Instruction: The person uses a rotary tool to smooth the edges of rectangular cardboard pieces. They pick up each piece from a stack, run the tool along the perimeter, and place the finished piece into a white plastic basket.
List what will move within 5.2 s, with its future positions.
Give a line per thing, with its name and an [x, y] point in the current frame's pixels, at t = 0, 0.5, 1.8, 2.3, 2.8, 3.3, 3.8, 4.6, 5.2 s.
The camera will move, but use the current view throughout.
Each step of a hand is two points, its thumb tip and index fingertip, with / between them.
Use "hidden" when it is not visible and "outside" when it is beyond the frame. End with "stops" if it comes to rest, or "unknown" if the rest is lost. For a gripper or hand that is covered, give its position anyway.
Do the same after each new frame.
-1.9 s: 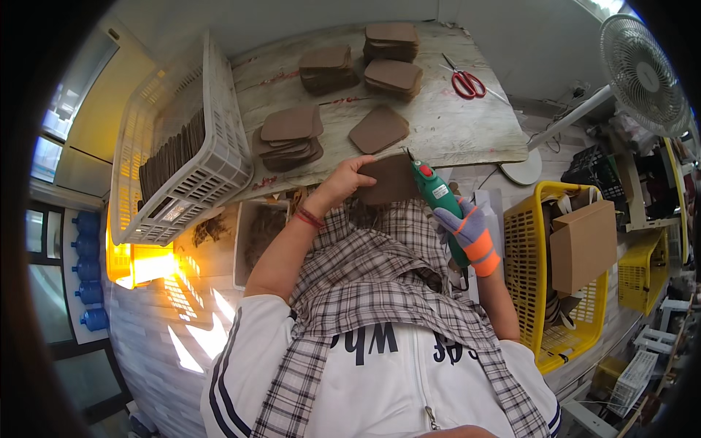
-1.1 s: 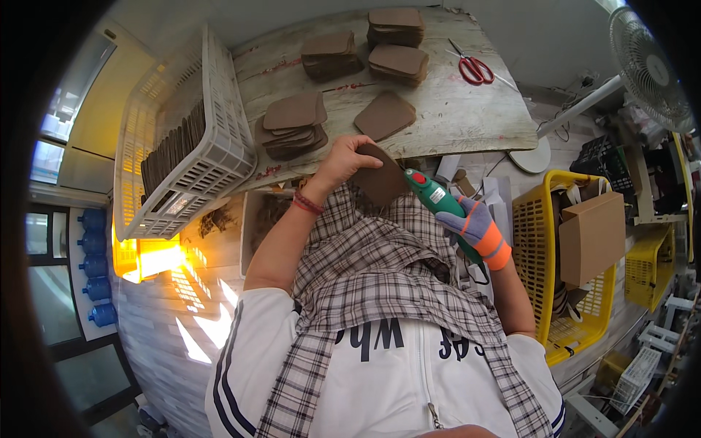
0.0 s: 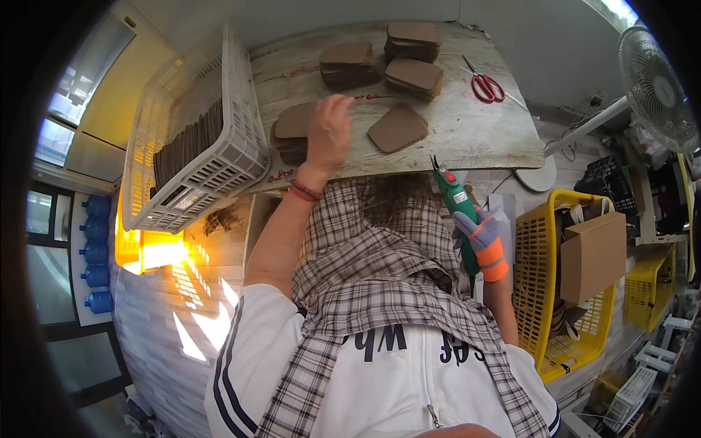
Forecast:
green electric cutter: [458, 201] [456, 204] [468, 182] [475, 189] [462, 202] [460, 207] [452, 216] [448, 203] [454, 203]
brown cardboard piece: [398, 128] [405, 128] [432, 140] [422, 148] [411, 169] [397, 177] [393, 181] [355, 149] [304, 122]
left hand: [350, 120]/[351, 100] [385, 135]/[376, 128] [431, 154]/[433, 140] [412, 160]/[415, 142] [398, 174]/[407, 156] [386, 169]/[387, 158] [390, 168]/[390, 160] [345, 134]/[345, 119] [376, 119]/[375, 96]
right hand: [456, 215]/[458, 215] [453, 216]/[455, 216] [462, 194]/[463, 195] [470, 206]/[473, 201] [456, 218]/[462, 208] [456, 223]/[459, 217] [450, 231]/[453, 224] [445, 217]/[447, 211] [450, 217]/[453, 214]

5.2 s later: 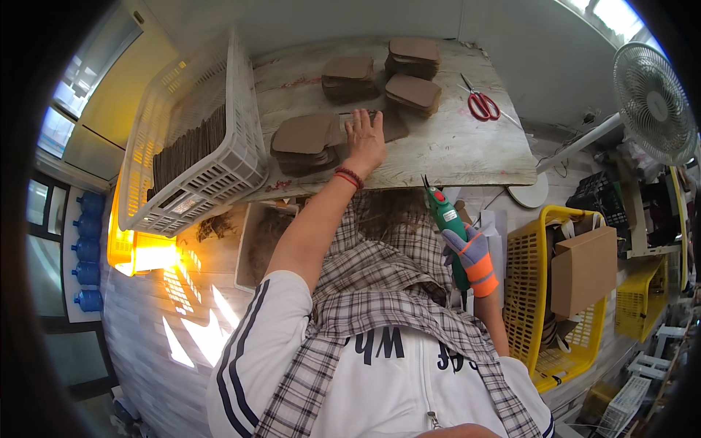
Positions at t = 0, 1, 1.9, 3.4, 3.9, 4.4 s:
green electric cutter: [448, 219] [452, 209] [468, 198] [448, 229] [442, 233] [436, 229]
brown cardboard piece: [386, 126] [413, 139] [429, 167] [388, 192] [389, 204] [393, 221]
left hand: [375, 134]/[376, 112] [412, 149]/[407, 137] [426, 177]/[428, 160] [384, 178]/[381, 172] [391, 193]/[392, 187] [397, 215]/[405, 202]
right hand: [445, 233]/[447, 230] [446, 220]/[448, 219] [461, 211]/[463, 210] [448, 244]/[448, 239] [440, 248]/[443, 243] [435, 244]/[437, 238]

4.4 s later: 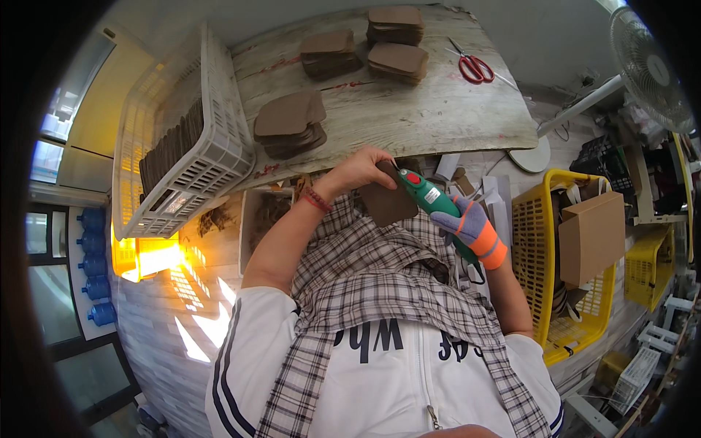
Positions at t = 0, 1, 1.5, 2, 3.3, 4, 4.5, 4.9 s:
green electric cutter: [434, 200] [414, 121] [416, 118] [421, 119] [428, 127] stops
brown cardboard piece: [388, 195] [293, 125] [297, 130] [313, 133] hidden hidden hidden hidden
stack of brown cardboard pieces: [290, 126] [296, 130] [299, 137] [312, 134] [323, 128] [329, 110] [327, 101] [327, 108]
left hand: [391, 188]/[399, 174] [287, 129]/[292, 101] [296, 134]/[294, 125] [312, 136]/[308, 120] [320, 135]/[314, 88] [325, 133]/[321, 79] [322, 134]/[316, 74] [324, 144]/[315, 82]
right hand: [433, 216]/[436, 210] [412, 137]/[429, 123] [410, 131]/[427, 120] [415, 134]/[434, 111] [330, 146]/[357, 93] [334, 132]/[357, 82] [329, 132]/[351, 77] [328, 140]/[354, 81]

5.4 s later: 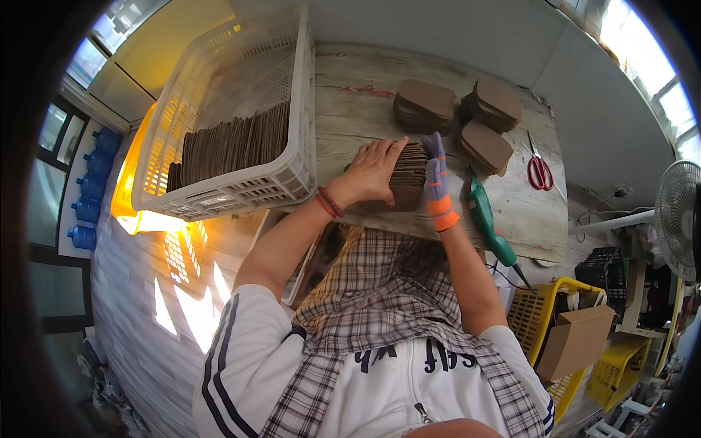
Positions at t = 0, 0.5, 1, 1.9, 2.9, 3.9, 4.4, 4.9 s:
green electric cutter: [483, 216] [483, 216] [483, 216] [483, 216] [479, 208] [483, 237] [487, 246] [490, 260]
stack of brown cardboard pieces: [403, 173] [358, 109] [147, 157] [174, 164] stops
stack of brown cardboard pieces: [425, 107] [425, 107] [425, 107] [425, 107] [425, 107] [452, 182] [458, 206] [458, 206]
brown cardboard piece: hidden hidden hidden hidden [439, 102] [448, 162] [454, 171] [448, 164]
left hand: [389, 199]/[403, 139] [357, 144]/[324, 64] [153, 156]/[120, 149] [180, 167]/[153, 153] [400, 105]/[407, 91] [435, 169]/[425, 144] [446, 176]/[437, 156] [450, 180]/[443, 162]
right hand: [431, 160]/[436, 135] [469, 184]/[461, 172] [462, 181]/[458, 169] [460, 181]/[458, 170] [476, 219]/[494, 207] [473, 252]/[486, 244] [478, 255]/[481, 252] [482, 271]/[484, 266]

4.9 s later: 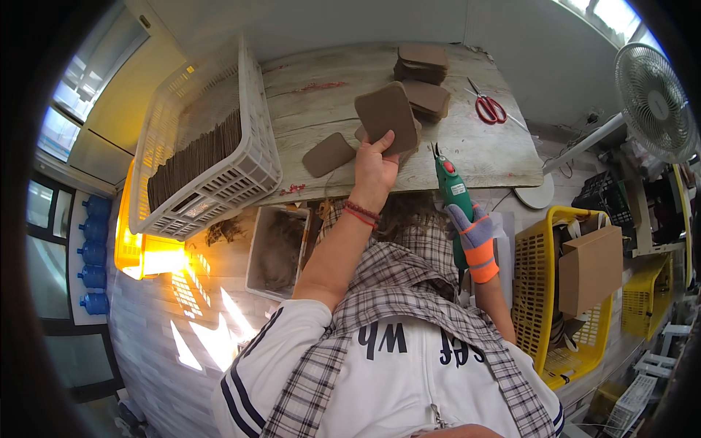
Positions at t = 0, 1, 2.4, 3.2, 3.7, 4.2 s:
green electric cutter: [456, 195] [465, 190] [462, 217] [457, 218] [447, 225] [439, 229]
brown cardboard piece: [387, 119] [424, 152] [402, 177] [396, 191] [387, 195] [393, 216]
left hand: [390, 131]/[382, 119] [427, 165]/[424, 148] [391, 183]/[398, 165] [386, 184]/[385, 171] [384, 183]/[383, 173] [394, 208]/[397, 193]
right hand: [451, 208]/[454, 205] [460, 203]/[462, 201] [459, 234]/[465, 223] [453, 233]/[458, 226] [445, 241]/[449, 233] [438, 243]/[442, 235]

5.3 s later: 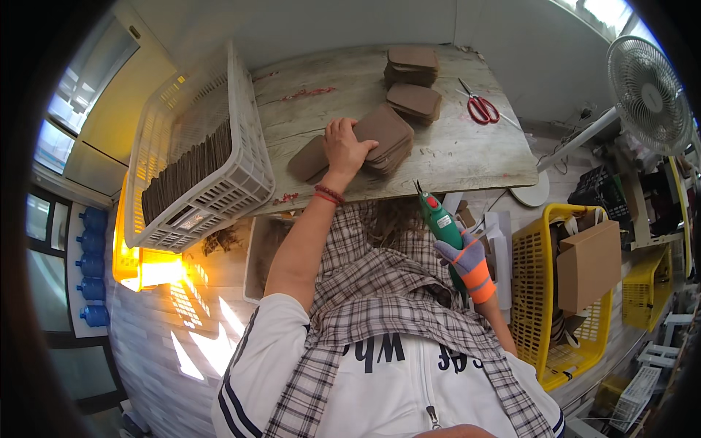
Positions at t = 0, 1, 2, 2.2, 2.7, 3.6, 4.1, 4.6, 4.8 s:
green electric cutter: [444, 227] [454, 201] [464, 218] [457, 221] [453, 222] [440, 234] [430, 229] [443, 224] [441, 224]
brown cardboard piece: [382, 130] [405, 141] [403, 173] [399, 186] [392, 200] [383, 209] [389, 228] [310, 159] [310, 159]
left hand: [374, 141]/[354, 125] [406, 154]/[399, 140] [389, 182]/[394, 162] [386, 192]/[392, 174] [377, 200]/[384, 188] [377, 199]/[378, 189] [385, 216]/[391, 203] [305, 152]/[293, 141] [363, 141]/[345, 122]
right hand: [436, 243]/[443, 234] [445, 216]/[451, 209] [458, 236]/[465, 224] [451, 240]/[460, 224] [448, 240]/[453, 230] [439, 252]/[443, 241] [429, 246]/[433, 235] [439, 237]/[442, 234] [438, 238]/[442, 233]

